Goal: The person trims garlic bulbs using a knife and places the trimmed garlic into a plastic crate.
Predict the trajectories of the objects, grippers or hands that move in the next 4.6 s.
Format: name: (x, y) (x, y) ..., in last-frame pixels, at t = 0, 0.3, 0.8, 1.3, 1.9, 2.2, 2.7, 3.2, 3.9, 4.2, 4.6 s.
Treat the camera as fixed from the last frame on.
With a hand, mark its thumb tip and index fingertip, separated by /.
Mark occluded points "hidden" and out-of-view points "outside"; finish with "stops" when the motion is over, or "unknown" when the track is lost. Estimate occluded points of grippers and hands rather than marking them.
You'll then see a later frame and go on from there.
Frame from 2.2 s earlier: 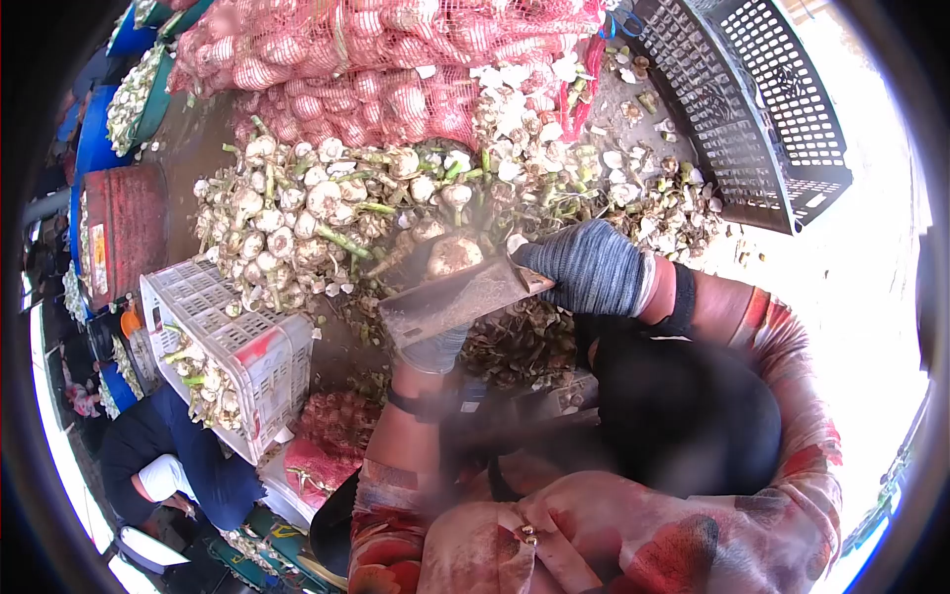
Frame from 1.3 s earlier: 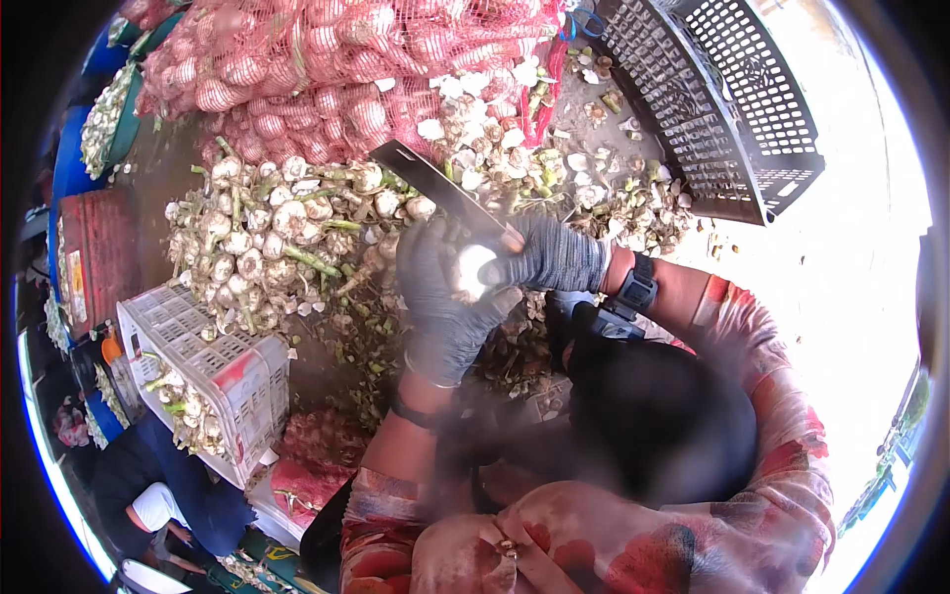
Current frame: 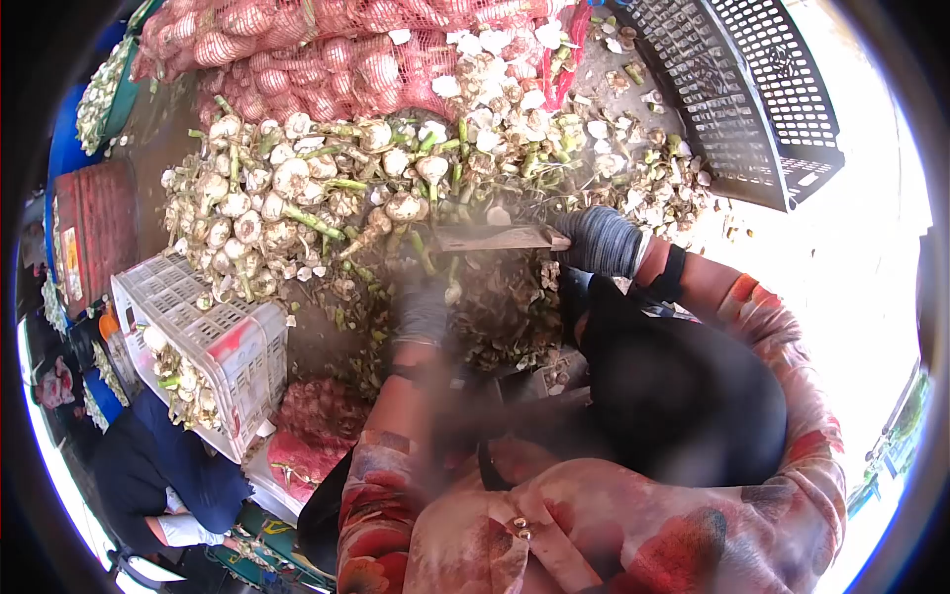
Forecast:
cleaver knife: (497, 238) (469, 243) (503, 108) (468, 261) (527, 160) (545, 129) (501, 209) (451, 275) (494, 171) (465, 215) (529, 149)
garlic bulb: hidden (470, 287) (481, 218) (460, 219) (462, 277) (155, 350) hidden hidden hidden hidden hidden
garlic bulb with brown stalk: (377, 223) (377, 223) (377, 223) (377, 223) (377, 223) (377, 223) (374, 223) (438, 240) (500, 230) hidden hidden
left hand: (442, 272)/(438, 263) (474, 264)/(475, 249) (508, 248)/(484, 191) (481, 249)/(465, 217) (497, 294)/(468, 240) (167, 392)/(167, 351) (403, 228)/(376, 205) (450, 273)/(450, 252) (499, 214)/(467, 181) (466, 230)/(463, 212) (199, 330)/(221, 282)
right hand: (554, 252)/(556, 236) (536, 243)/(531, 227) (515, 196)/(514, 209) (573, 249)/(538, 217) (583, 178)/(584, 162) (576, 165)/(587, 145) (561, 224)/(563, 204) (534, 257)/(511, 235) (511, 242)/(509, 210) (533, 242)/(529, 213) (563, 199)/(571, 191)

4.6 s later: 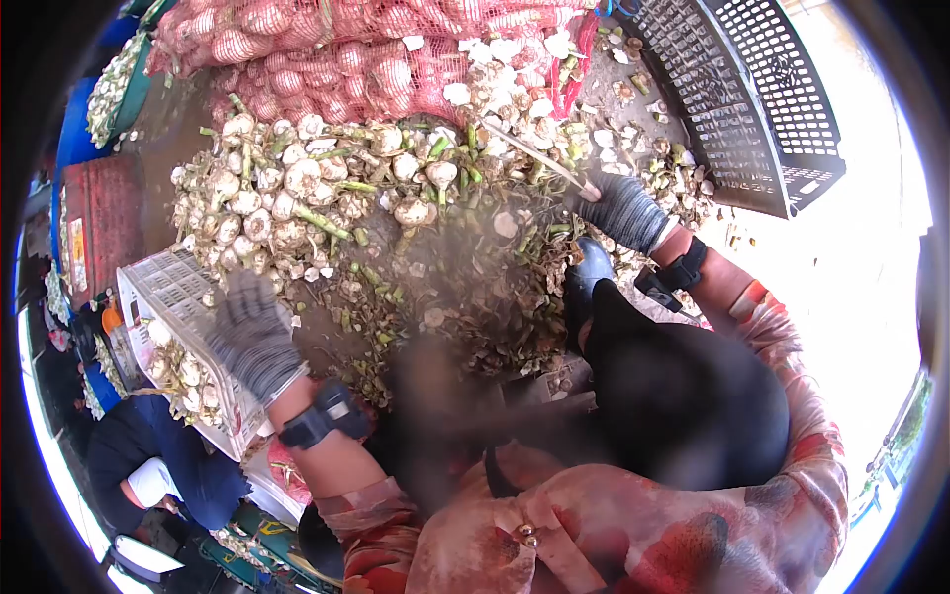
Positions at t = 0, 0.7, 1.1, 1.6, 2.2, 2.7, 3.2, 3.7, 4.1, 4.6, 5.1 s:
cleaver knife: (537, 156) (455, 243) (451, 270) (497, 150) (491, 219) (537, 152) (481, 205) (473, 255) (550, 135) (469, 223) (543, 148)
garlic bulb: (414, 212) (441, 213) (453, 226) (494, 228) (479, 272) hidden hidden hidden hidden hidden hidden
garlic bulb: (441, 174) (441, 174) (441, 174) (441, 174) (441, 174) (441, 174) (467, 181) (477, 215) (486, 226) (496, 249) hidden
left hand: (207, 322)/(230, 276) (456, 253)/(456, 227) (460, 265)/(460, 241) (518, 235)/(482, 186) (472, 239)/(465, 222) (382, 194)/(381, 192) (480, 201)/(460, 174) (496, 242)/(478, 208) (522, 243)/(487, 198) (481, 224)/(485, 207) (188, 318)/(209, 274)
right hand: (570, 205)/(578, 197) (536, 238)/(521, 218) (544, 261)/(525, 233) (529, 213)/(532, 219) (552, 233)/(555, 209) (570, 193)/(586, 188) (553, 219)/(552, 203) (555, 242)/(537, 223) (566, 190)/(563, 180) (533, 251)/(529, 210) (573, 193)/(587, 187)

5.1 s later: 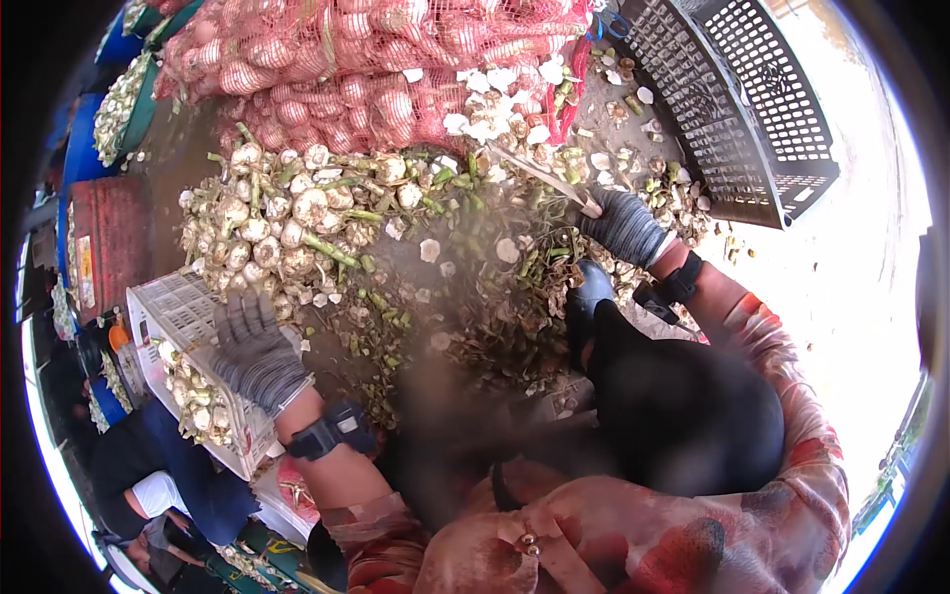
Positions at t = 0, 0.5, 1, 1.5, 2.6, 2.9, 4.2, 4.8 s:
cleaver knife: (540, 175) (524, 217) (492, 244) (492, 146) (486, 224) (480, 235) (430, 217) (480, 152)
garlic bulb: (408, 195) (423, 202) (443, 211) (469, 224) (447, 268) (433, 275) hidden hidden
garlic bulb: hidden hidden hidden hidden hidden hidden (409, 273) (454, 250)
left hand: (202, 341)/(222, 299) (431, 229)/(420, 203) (470, 258)/(465, 241) (484, 247)/(475, 217) (482, 279)/(459, 248) (470, 284)/(436, 251) (372, 258)/(405, 237) (491, 269)/(438, 212)
right hand: (570, 218)/(584, 211) (566, 242)/(576, 230) (545, 258)/(551, 248) (510, 247)/(510, 224) (543, 244)/(543, 220) (548, 251)/(545, 235) (480, 255)/(493, 237) (497, 222)/(514, 247)

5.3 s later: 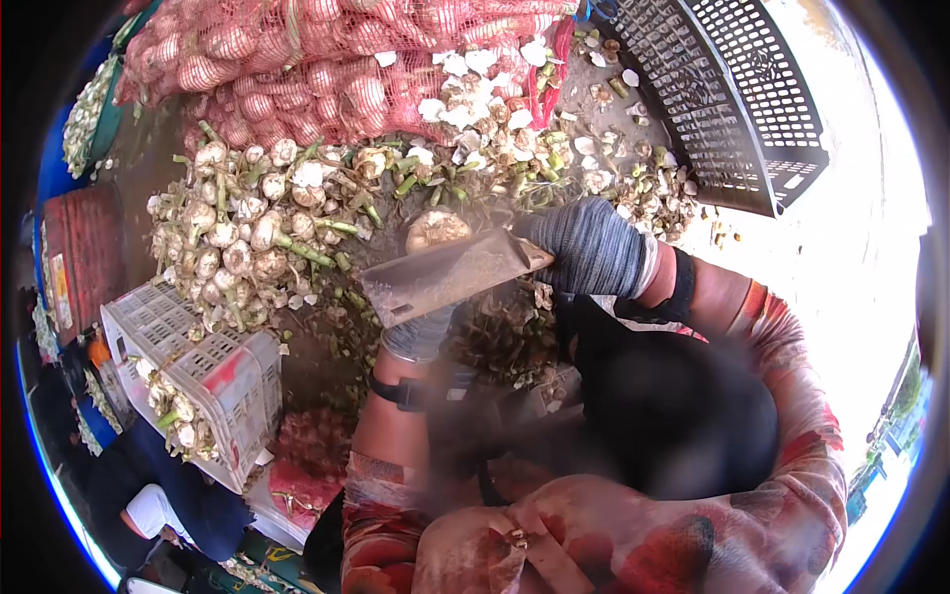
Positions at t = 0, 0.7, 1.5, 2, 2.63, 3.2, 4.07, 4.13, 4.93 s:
cleaver knife: (448, 275) (503, 180) (506, 180) (497, 191) (420, 239) (423, 299) (431, 319) (433, 319) (473, 134)
garlic bulb: (438, 235) (443, 302) hidden hidden hidden hidden hidden hidden hidden
large garlic bulb with green stalk: hidden hidden hidden hidden (350, 223) (415, 244) (424, 243) (424, 242) (492, 239)
left hand: (463, 269)/(445, 233) (483, 323)/(431, 257) (282, 226)/(245, 241) (276, 200)/(265, 247) (364, 241)/(335, 215) (423, 288)/(403, 256) (445, 297)/(426, 267) (446, 298)/(427, 268) (517, 262)/(464, 199)
right hand: (535, 267)/(527, 242) (552, 196)/(554, 184) (553, 213)/(561, 198) (542, 225)/(545, 201) (501, 245)/(498, 218) (514, 271)/(484, 243) (524, 281)/(504, 262) (523, 280)/(507, 259) (494, 251)/(487, 213)

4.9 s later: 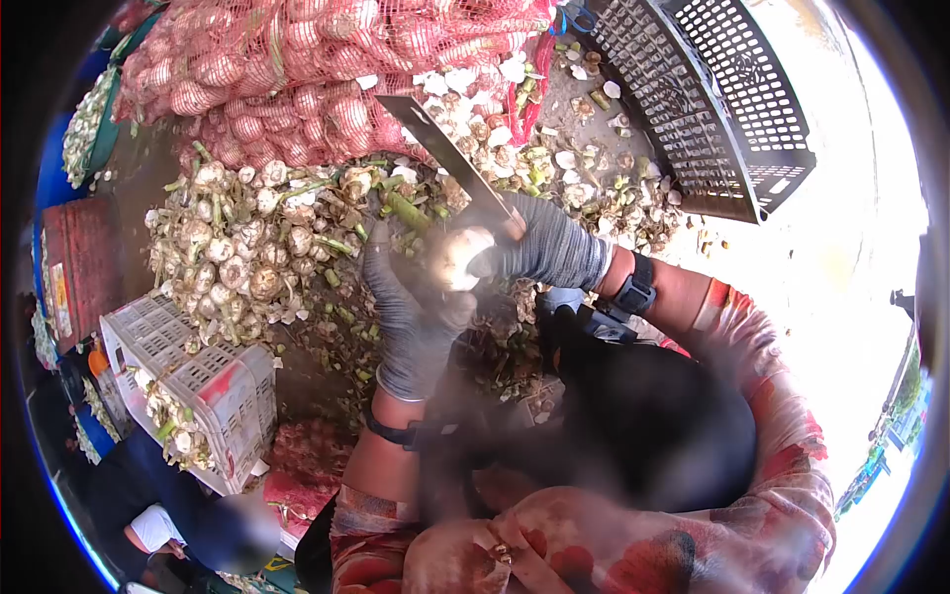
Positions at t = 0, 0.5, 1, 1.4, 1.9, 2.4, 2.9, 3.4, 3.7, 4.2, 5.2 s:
cleaver knife: (445, 156) (471, 223) (471, 192) (485, 203) (497, 203) (503, 206) (513, 188) (498, 222) (488, 211) (500, 202) (501, 215)
large garlic bulb with green stalk: (462, 258) (390, 306) (179, 500) hidden hidden hidden hidden hidden hidden hidden hidden
garlic bulb: hidden hidden hidden hidden hidden hidden hidden (448, 281) (301, 292) (306, 287) hidden
left hand: (485, 280)/(435, 221) (393, 309)/(376, 288) (153, 482)/(155, 480) (242, 279)/(230, 261) (401, 300)/(394, 280) (365, 211)/(345, 188) (385, 337)/(371, 315) (452, 296)/(440, 280) (324, 295)/(317, 287) (298, 284)/(311, 275) (354, 251)/(331, 236)
right hand: (466, 269)/(461, 232) (520, 247)/(529, 232) (515, 225)/(518, 214) (526, 242)/(539, 232) (535, 242)/(545, 228) (540, 243)/(547, 230) (544, 232)/(557, 224) (535, 253)/(542, 235) (524, 248)/(532, 231) (535, 244)/(538, 227) (534, 251)/(539, 236)

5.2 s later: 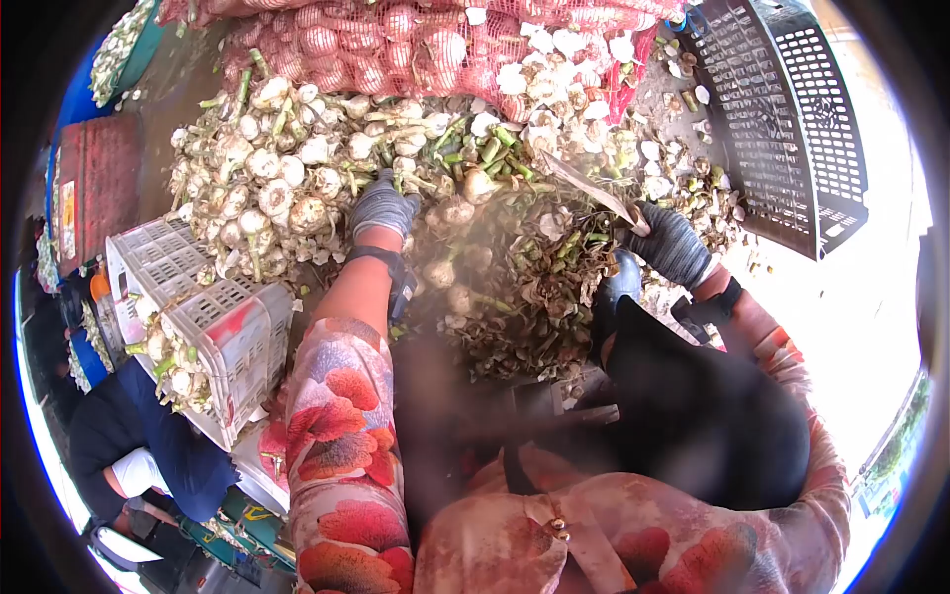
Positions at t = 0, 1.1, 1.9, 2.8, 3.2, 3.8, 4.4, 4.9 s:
cleaver knife: (591, 190) (585, 199) hidden (614, 185) (620, 187) (619, 188) (606, 197) (548, 198)
left hand: (415, 196)/(389, 175) (207, 406)/(200, 383) (258, 497)/(257, 485) (456, 213)/(434, 164) (383, 186)/(383, 172) (408, 218)/(393, 206) (242, 392)/(241, 377) (283, 349)/(276, 325)
right hand: (620, 235)/(624, 220) (582, 231)/(581, 222) (605, 190)/(596, 183) (640, 230)/(648, 219) (646, 231)/(654, 219) (642, 236)/(645, 222) (607, 224)/(604, 215) (586, 242)/(590, 222)

